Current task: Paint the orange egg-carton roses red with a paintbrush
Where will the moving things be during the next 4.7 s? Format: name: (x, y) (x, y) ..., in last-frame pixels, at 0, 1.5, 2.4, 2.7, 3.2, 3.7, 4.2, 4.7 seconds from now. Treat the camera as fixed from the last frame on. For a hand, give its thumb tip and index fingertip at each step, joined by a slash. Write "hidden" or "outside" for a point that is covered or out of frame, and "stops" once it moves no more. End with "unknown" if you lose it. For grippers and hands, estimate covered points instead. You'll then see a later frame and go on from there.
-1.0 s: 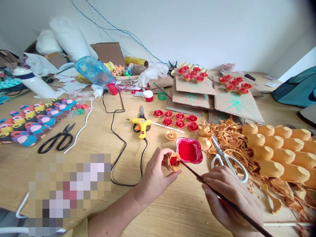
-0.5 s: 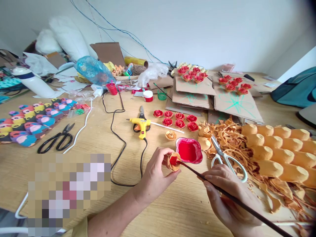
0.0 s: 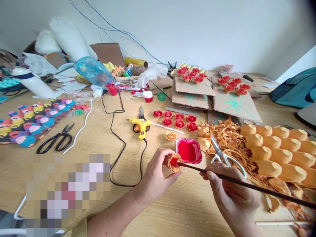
orange egg-carton rose with red center: (175, 163) (169, 155) (174, 161) (178, 165) (178, 166) (178, 166) stops
long dark paintbrush: (244, 184) (245, 170) (248, 176) (250, 177) (248, 181) (249, 183) (256, 188) (262, 183)
left hand: (176, 170)/(175, 156) (172, 163)/(168, 147) (178, 171)/(177, 153) (181, 176)/(181, 157) (180, 175)/(181, 158) (180, 176)/(182, 158) (178, 178)/(185, 158) (185, 179)/(183, 161)
right hand: (206, 174)/(207, 175) (206, 160)/(209, 167) (216, 166)/(215, 170) (212, 167)/(211, 173) (208, 170)/(208, 176) (208, 169)/(208, 175) (208, 173)/(209, 178) (212, 170)/(211, 175)

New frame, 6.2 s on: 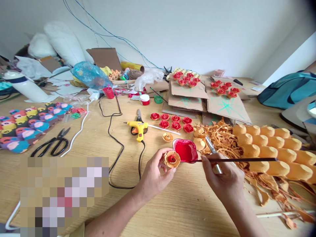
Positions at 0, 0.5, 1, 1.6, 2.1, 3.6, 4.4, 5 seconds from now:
long dark paintbrush: (232, 160) (246, 167) (243, 176) (216, 195) (220, 194) (222, 196) (221, 197) (229, 188)
left hand: (175, 168)/(174, 154) (178, 172)/(176, 156) (177, 173)/(179, 158) (181, 171)/(176, 155) (182, 171)/(174, 154) (180, 172)/(178, 155) (180, 170)/(174, 153) (171, 167)/(172, 152)
right hand: (203, 157)/(205, 164) (216, 161)/(213, 163) (207, 170)/(204, 171) (198, 178)/(192, 179) (200, 180)/(195, 179) (203, 181)/(195, 180) (206, 182)/(198, 182) (206, 172)/(200, 169)

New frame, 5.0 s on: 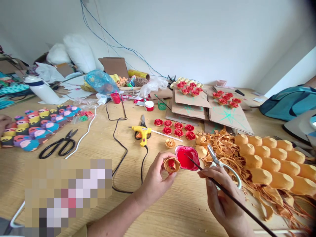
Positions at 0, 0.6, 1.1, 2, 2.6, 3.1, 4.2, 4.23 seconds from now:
orange egg-carton rose with red center: (171, 165) (169, 163) (170, 162) (172, 164) (176, 169) stops
long dark paintbrush: (231, 197) (235, 193) (233, 174) (233, 170) (246, 193) (249, 190) (236, 207) (235, 208)
right hand: (208, 180)/(202, 176) (204, 170)/(198, 169) (202, 169)/(199, 169) (204, 169)/(201, 171) (206, 177)/(201, 176) (205, 178)/(200, 176) (201, 189)/(196, 186) (201, 189)/(195, 187)

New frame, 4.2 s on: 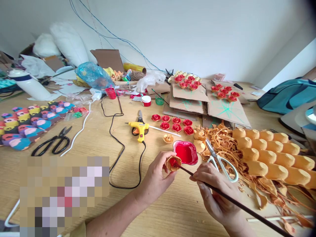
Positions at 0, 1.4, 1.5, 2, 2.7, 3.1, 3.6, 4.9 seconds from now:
orange egg-carton rose with red center: (173, 164) (171, 161) (171, 161) (172, 162) (175, 166) (175, 166) (173, 166) (167, 158)
long dark paintbrush: (233, 201) (231, 172) (227, 170) (243, 166) (244, 188) (244, 190) (243, 189) (245, 188)
left hand: (173, 170)/(178, 156) (170, 168)/(175, 154) (170, 169)/(175, 154) (171, 169)/(175, 155) (172, 172)/(180, 160) (172, 172)/(180, 160) (172, 171)/(177, 159) (171, 166)/(169, 150)
right hand: (199, 183)/(193, 181) (199, 164)/(197, 168) (198, 164)/(197, 168) (207, 164)/(204, 166) (200, 172)/(195, 171) (202, 174)/(197, 174) (206, 176)/(202, 176) (204, 169)/(199, 172)

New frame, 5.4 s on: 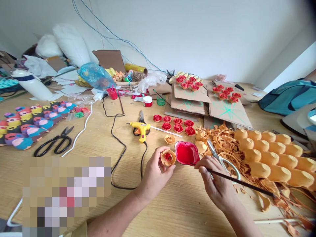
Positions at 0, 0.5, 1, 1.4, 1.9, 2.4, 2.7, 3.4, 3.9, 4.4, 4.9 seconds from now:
orange egg-carton rose with red center: (168, 158) (170, 159) (172, 162) (172, 162) (172, 164) (171, 164) (170, 163) (171, 162) (171, 161) (169, 160) (168, 157)
long dark paintbrush: (232, 179) (250, 185) (239, 198) (232, 198) (217, 199) (206, 199) (202, 200) (207, 199) (209, 201) (225, 196) (253, 191)
left hand: (172, 166)/(170, 151) (173, 168)/(172, 154) (175, 170)/(174, 156) (175, 169)/(173, 154) (176, 170)/(173, 157) (173, 169)/(174, 158) (171, 168)/(172, 157) (176, 169)/(172, 156) (178, 168)/(171, 155) (178, 168)/(170, 153) (175, 166)/(170, 151)
right hand: (200, 167)/(197, 173) (216, 173)/(206, 177) (212, 185)/(199, 182) (211, 187)/(198, 185) (200, 189)/(191, 186) (194, 189)/(187, 186) (191, 190)/(185, 189) (195, 188)/(188, 186) (194, 187)/(187, 186) (204, 182)/(197, 179) (205, 170)/(200, 171)

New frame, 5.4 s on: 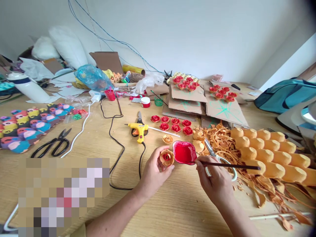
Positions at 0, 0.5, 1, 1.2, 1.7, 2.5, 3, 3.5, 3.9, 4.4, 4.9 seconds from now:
orange egg-carton rose with red center: (166, 157) (169, 160) (171, 162) (171, 163) (171, 162) (170, 162) (168, 161) (167, 158) stops
long dark paintbrush: (223, 165) (243, 181) (213, 196) (216, 196) (220, 197) (212, 198) (198, 197) (207, 195) (233, 192) (225, 182) (237, 182)
left hand: (171, 166)/(169, 149) (170, 168)/(172, 154) (168, 169)/(177, 156) (168, 169)/(177, 157) (168, 170)/(177, 157) (170, 168)/(175, 155) (170, 168)/(171, 153) (172, 166)/(169, 153) (169, 165)/(168, 150) (170, 166)/(168, 151) (170, 166)/(168, 153)
right hand: (197, 163)/(196, 166) (210, 172)/(203, 173) (196, 183)/(186, 182) (196, 182)/(186, 181) (199, 184)/(190, 184) (196, 185)/(187, 187) (193, 188)/(182, 190) (197, 185)/(187, 188) (199, 170)/(193, 169) (194, 169)/(189, 169) (198, 170)/(193, 170)

